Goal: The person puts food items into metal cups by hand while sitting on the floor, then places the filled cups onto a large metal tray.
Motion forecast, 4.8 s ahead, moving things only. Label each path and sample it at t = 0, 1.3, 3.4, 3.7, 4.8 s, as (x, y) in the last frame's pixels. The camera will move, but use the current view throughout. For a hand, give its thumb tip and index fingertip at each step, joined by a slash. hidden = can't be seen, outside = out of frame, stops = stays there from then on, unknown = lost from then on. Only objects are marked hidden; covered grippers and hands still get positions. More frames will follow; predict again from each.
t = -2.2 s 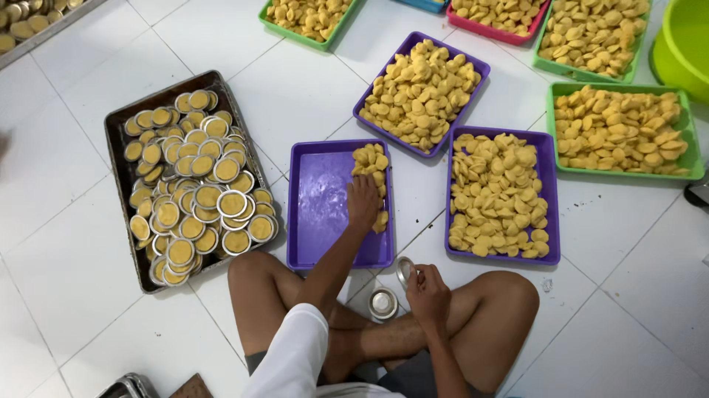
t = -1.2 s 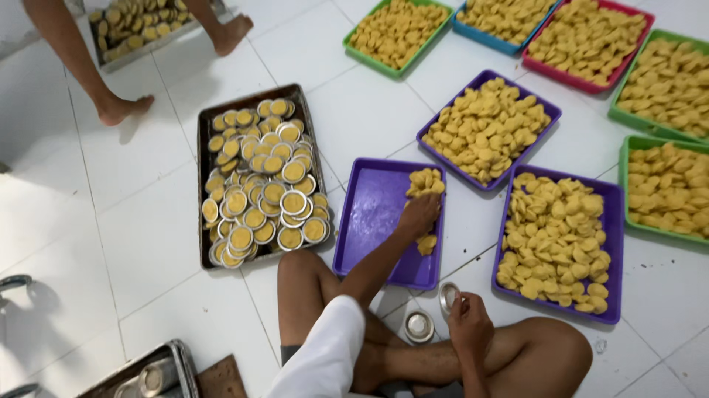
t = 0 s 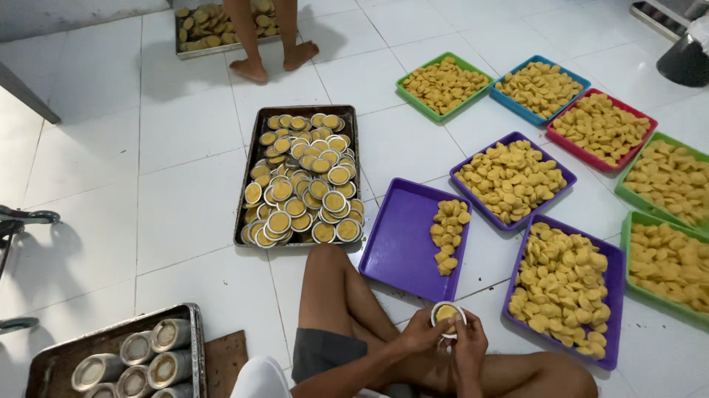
left hand: (457, 323)/(456, 326) (444, 318)/(444, 332) (438, 231)/(418, 229) (445, 238)/(435, 239) (428, 250)/(428, 267)
right hand: (459, 320)/(458, 318) (443, 317)/(450, 322) (431, 327)/(432, 319) unknown

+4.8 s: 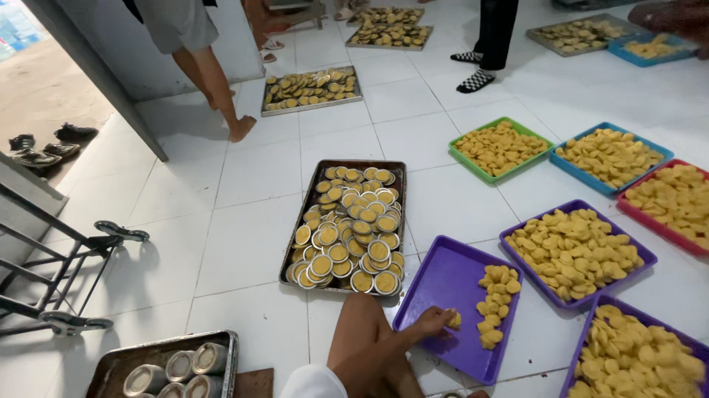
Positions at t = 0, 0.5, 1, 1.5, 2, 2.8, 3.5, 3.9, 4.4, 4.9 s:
yellow dough piece: (453, 320) (458, 303) (448, 301) (446, 310) (444, 320) outside outside outside outside outside
left hand: (466, 308)/(466, 328) (468, 301)/(455, 317) (463, 305)/(449, 299) (462, 302)/(461, 307) (450, 308)/(455, 328) outside outside outside (476, 388)/outside (473, 390)/outside

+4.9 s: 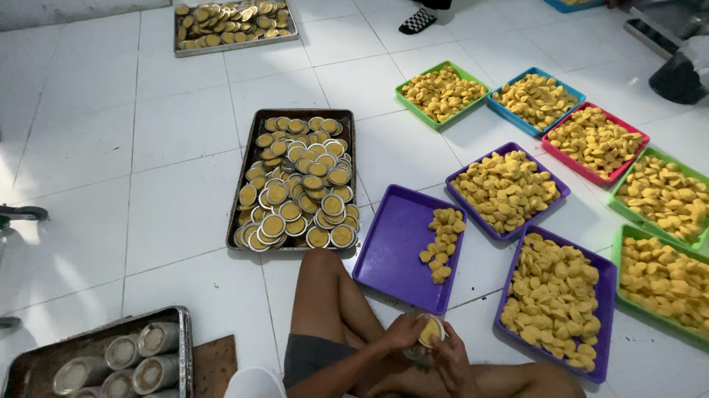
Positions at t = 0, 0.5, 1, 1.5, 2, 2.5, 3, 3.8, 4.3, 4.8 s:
small metal cup: (430, 331) (383, 242) hidden hidden hidden hidden hidden hidden hidden hidden
small metal cup: hidden (412, 345) (411, 345) (409, 345) (408, 343) (411, 338) (434, 342) (433, 325) (419, 329) (417, 333)
yellow dough piece: (429, 332) (383, 242) hidden hidden hidden hidden hidden hidden hidden hidden
yellow dough piece: hidden hidden hidden hidden hidden (373, 272) (437, 340) (432, 325) (415, 330) (417, 333)
left hand: (429, 319)/(434, 331) (372, 236)/(390, 247) (429, 273)/(421, 265) (430, 258)/(405, 254) (429, 254)/(418, 262) (372, 257)/(377, 273) (447, 342)/(442, 336) (438, 318)/(441, 334) (430, 330)/(433, 336) (424, 330)/(430, 339)
right hand: (431, 340)/(431, 327) (422, 327)/(423, 322) (427, 349)/(421, 332) (422, 343)/(420, 337) (425, 344)/(421, 338) (423, 337)/(428, 330) (454, 334)/(452, 338) (438, 333)/(442, 317) (429, 330)/(421, 323) (419, 344)/(417, 327)

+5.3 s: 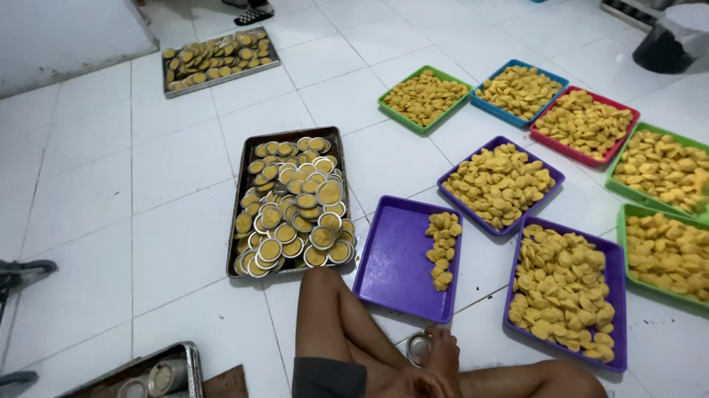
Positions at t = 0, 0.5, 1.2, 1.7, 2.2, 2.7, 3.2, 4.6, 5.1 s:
small metal cup: (419, 348) (425, 353) (460, 326) (461, 321) (462, 324) (454, 337) (465, 337) (455, 323) (457, 326)
yellow dough piece: hidden hidden hidden hidden (424, 270) (447, 338) (466, 342) (454, 321) (457, 326)
left hand: (397, 328)/(399, 324) (445, 325)/(453, 317) (449, 290)/(455, 274) (450, 283)/(451, 271) (426, 254)/(433, 274) (458, 330)/(457, 330) (472, 325)/(467, 336) (466, 333)/(469, 329) (460, 312)/(467, 333)
right hand: (428, 346)/(426, 332) (432, 349)/(443, 333) (468, 327)/(464, 326) (468, 321)/(465, 322) (470, 322)/(468, 321) (468, 329)/(460, 329) (475, 326)/(465, 327) (468, 325)/(459, 318) (463, 333)/(460, 321)

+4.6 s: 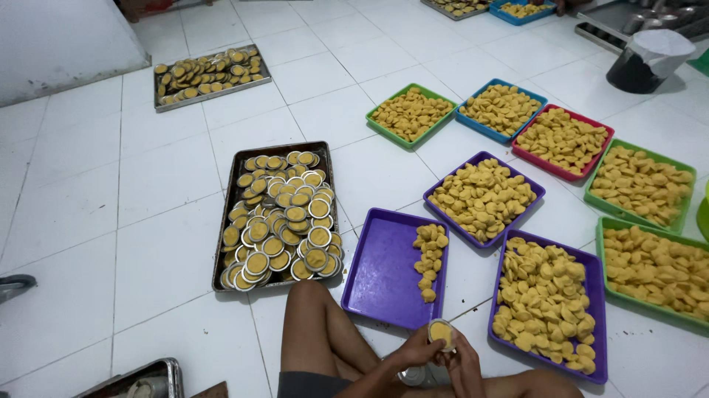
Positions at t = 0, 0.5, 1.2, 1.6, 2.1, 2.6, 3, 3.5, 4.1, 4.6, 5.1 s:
small metal cup: (441, 335) (445, 337) (319, 233) stops
small metal cup: (412, 374) (412, 374) (412, 374) (410, 371) (413, 358) (414, 353) (431, 347) (434, 344) (433, 343) (427, 335) (415, 338)
yellow dough piece: (440, 333) (445, 337) (319, 233) stops
yellow dough piece: hidden hidden hidden hidden hidden (402, 292) (432, 354) (434, 342) (432, 346) (427, 334) (413, 338)
left hand: (452, 345)/(455, 341) (446, 324)/(453, 346) (404, 286)/(401, 290) (439, 311)/(430, 287) (438, 292)/(429, 284) (406, 292)/(408, 298) (436, 344)/(432, 344) (439, 340)/(439, 346) (435, 329)/(438, 350) (436, 338)/(437, 345) (425, 340)/(424, 351)
right hand: (454, 337)/(446, 330) (449, 346)/(446, 334) (423, 368)/(415, 357) (417, 365)/(417, 353) (417, 356)/(410, 345) (420, 346)/(416, 344) (442, 335)/(437, 342) (440, 337)/(437, 337) (436, 333)/(438, 335) (432, 337)/(430, 329) (418, 346)/(425, 327)

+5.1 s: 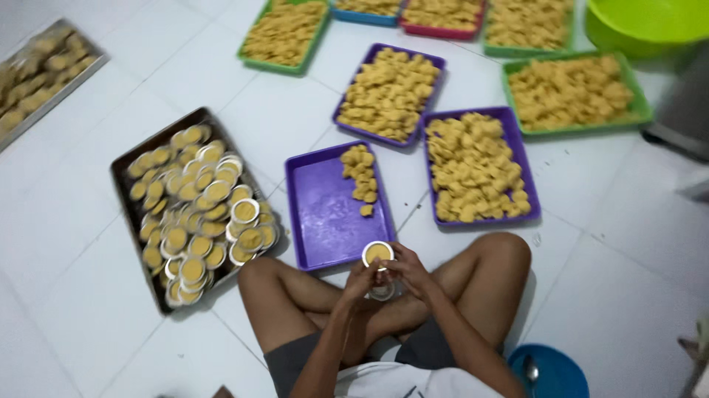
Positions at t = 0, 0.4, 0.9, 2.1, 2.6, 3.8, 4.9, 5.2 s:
small metal cup: (378, 255) (308, 228) (248, 126) (248, 126) (248, 126) hidden hidden hidden
small metal cup: (382, 290) (382, 290) (382, 290) (382, 290) (382, 290) (382, 290) (381, 280) (377, 270)
yellow dough piece: (378, 255) (308, 228) (248, 126) (248, 126) (248, 126) hidden hidden hidden
yellow dough piece: (367, 210) (367, 210) (372, 211) (256, 188) (271, 188) (279, 187) (329, 253) (358, 253)
left hand: (383, 255)/(388, 264) (330, 247)/(334, 243) (380, 213)/(367, 201) (262, 182)/(265, 196) (276, 178)/(282, 188) (287, 186)/(286, 178) (331, 238)/(342, 246) (369, 254)/(365, 243)
right hand: (377, 265)/(377, 244) (367, 273)/(373, 260) (379, 285)/(378, 270) (341, 224)/(353, 227) (250, 130)/(256, 104) (283, 96)/(282, 90) (391, 272)/(389, 264) (390, 264)/(388, 255)

